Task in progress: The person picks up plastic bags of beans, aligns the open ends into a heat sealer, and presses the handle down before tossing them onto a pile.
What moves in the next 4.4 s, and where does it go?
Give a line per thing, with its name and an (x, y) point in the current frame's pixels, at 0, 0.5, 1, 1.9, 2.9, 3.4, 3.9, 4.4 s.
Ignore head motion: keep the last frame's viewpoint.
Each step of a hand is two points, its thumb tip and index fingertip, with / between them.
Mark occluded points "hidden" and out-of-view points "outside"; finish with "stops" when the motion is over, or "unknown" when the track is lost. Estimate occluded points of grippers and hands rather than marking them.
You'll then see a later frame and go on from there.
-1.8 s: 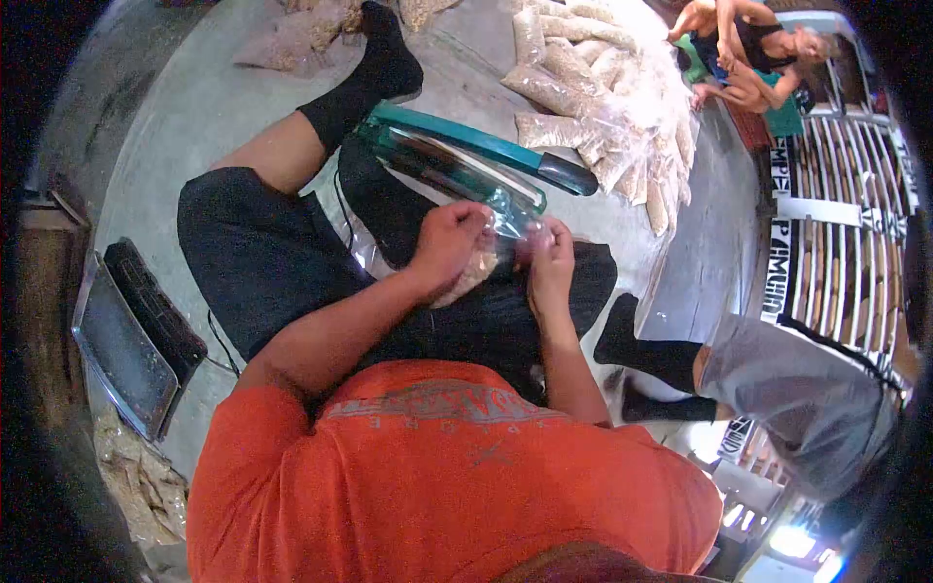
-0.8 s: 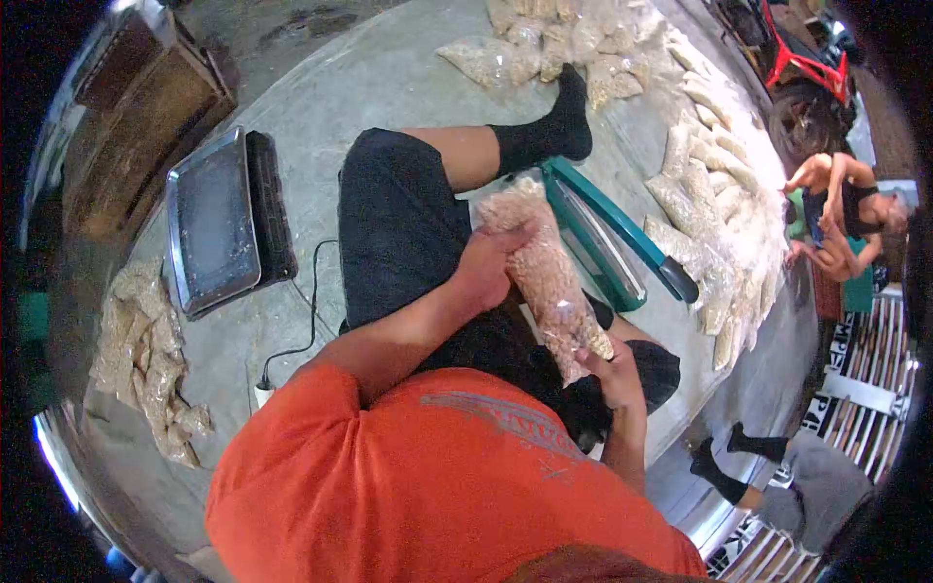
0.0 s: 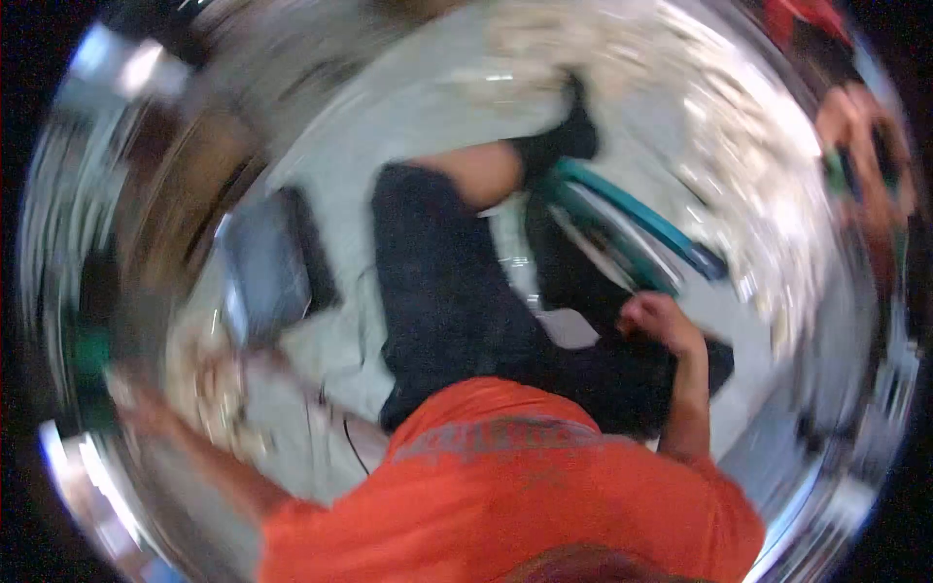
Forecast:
clear plastic bag of beans: (709, 188) (709, 188) (709, 194) (601, 315) (601, 314) (605, 322) (608, 317) (590, 291)
left hand: (135, 372)/(128, 367) (449, 162)/(411, 150) (486, 141)/(465, 146) (621, 334)/(634, 305) (641, 284)/(643, 283) (644, 280)/(643, 279) (648, 284)/(650, 285) (640, 249)/(639, 256)
right hand: (632, 310)/(631, 313) (744, 265)/(735, 271) (760, 210)/(758, 218) (674, 320)/(675, 317) (679, 321)/(674, 319) (684, 324)/(673, 322) (691, 316)/(681, 314) (678, 285)/(668, 285)

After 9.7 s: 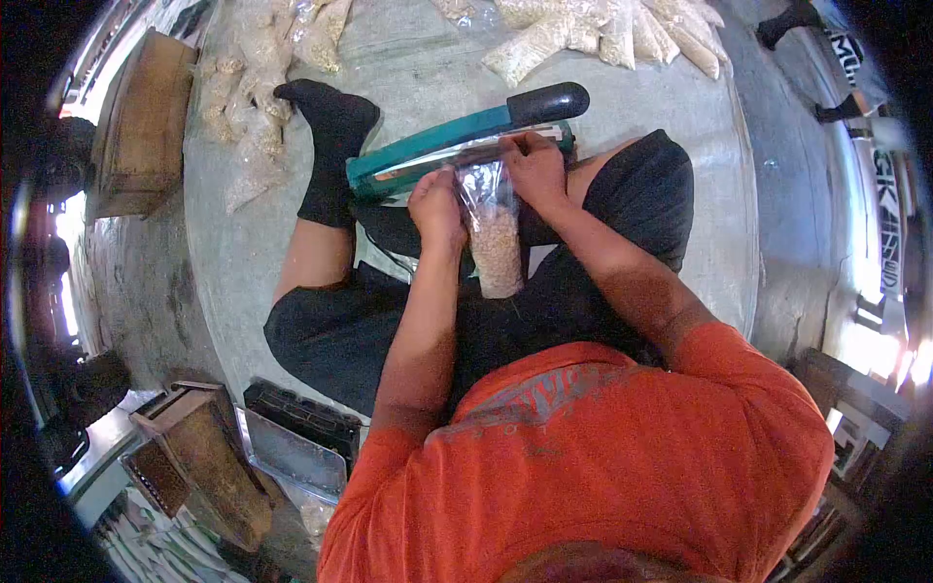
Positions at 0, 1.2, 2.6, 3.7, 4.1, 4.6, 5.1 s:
teal heat sealer: (464, 146) (464, 146) (443, 154) stops
right hand: (505, 140)/(507, 143) (502, 140)/(510, 137) (530, 125)/(544, 99) (531, 138)/(536, 122) stops

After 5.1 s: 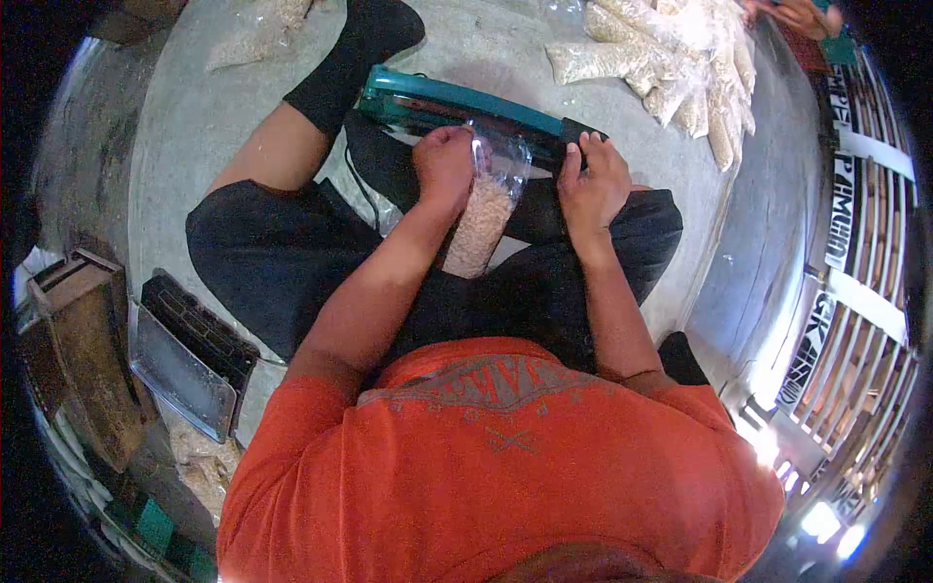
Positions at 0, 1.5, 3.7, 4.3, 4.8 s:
clear plastic bag of beans: (589, 61) (589, 61) (589, 61) (589, 62) (782, 131)
left hand: (471, 125)/(480, 132) (482, 133)/(489, 136) (179, 523)/(174, 528) (258, 224)/(199, 237) (321, 221)/(257, 206)
right hand: (576, 144)/(587, 132) (558, 134)/(556, 136) (593, 197)/(587, 195) (672, 69)/(668, 82) (800, 148)/(793, 148)

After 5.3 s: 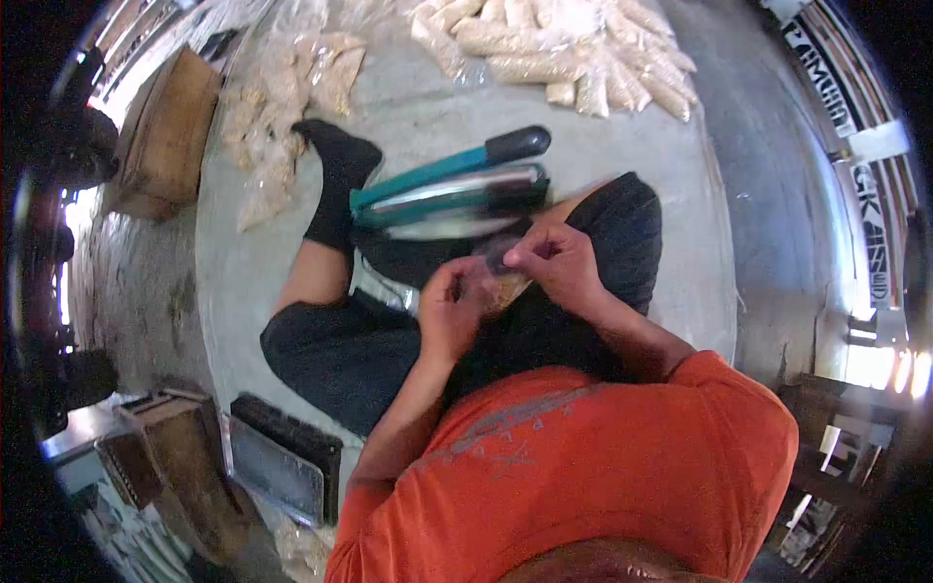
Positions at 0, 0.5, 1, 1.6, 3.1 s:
clear plastic bag of beans: (500, 280) (484, 289) (493, 287) (491, 274) (479, 266)
left hand: (488, 277)/(478, 257) (461, 262)/(449, 249) (464, 265)/(459, 257) (461, 249)/(453, 245) (435, 203)/(443, 208)
right hand: (517, 242)/(526, 247) (513, 241)/(515, 239) (533, 244)/(528, 239) (533, 221)/(522, 218) (486, 177)/(484, 185)

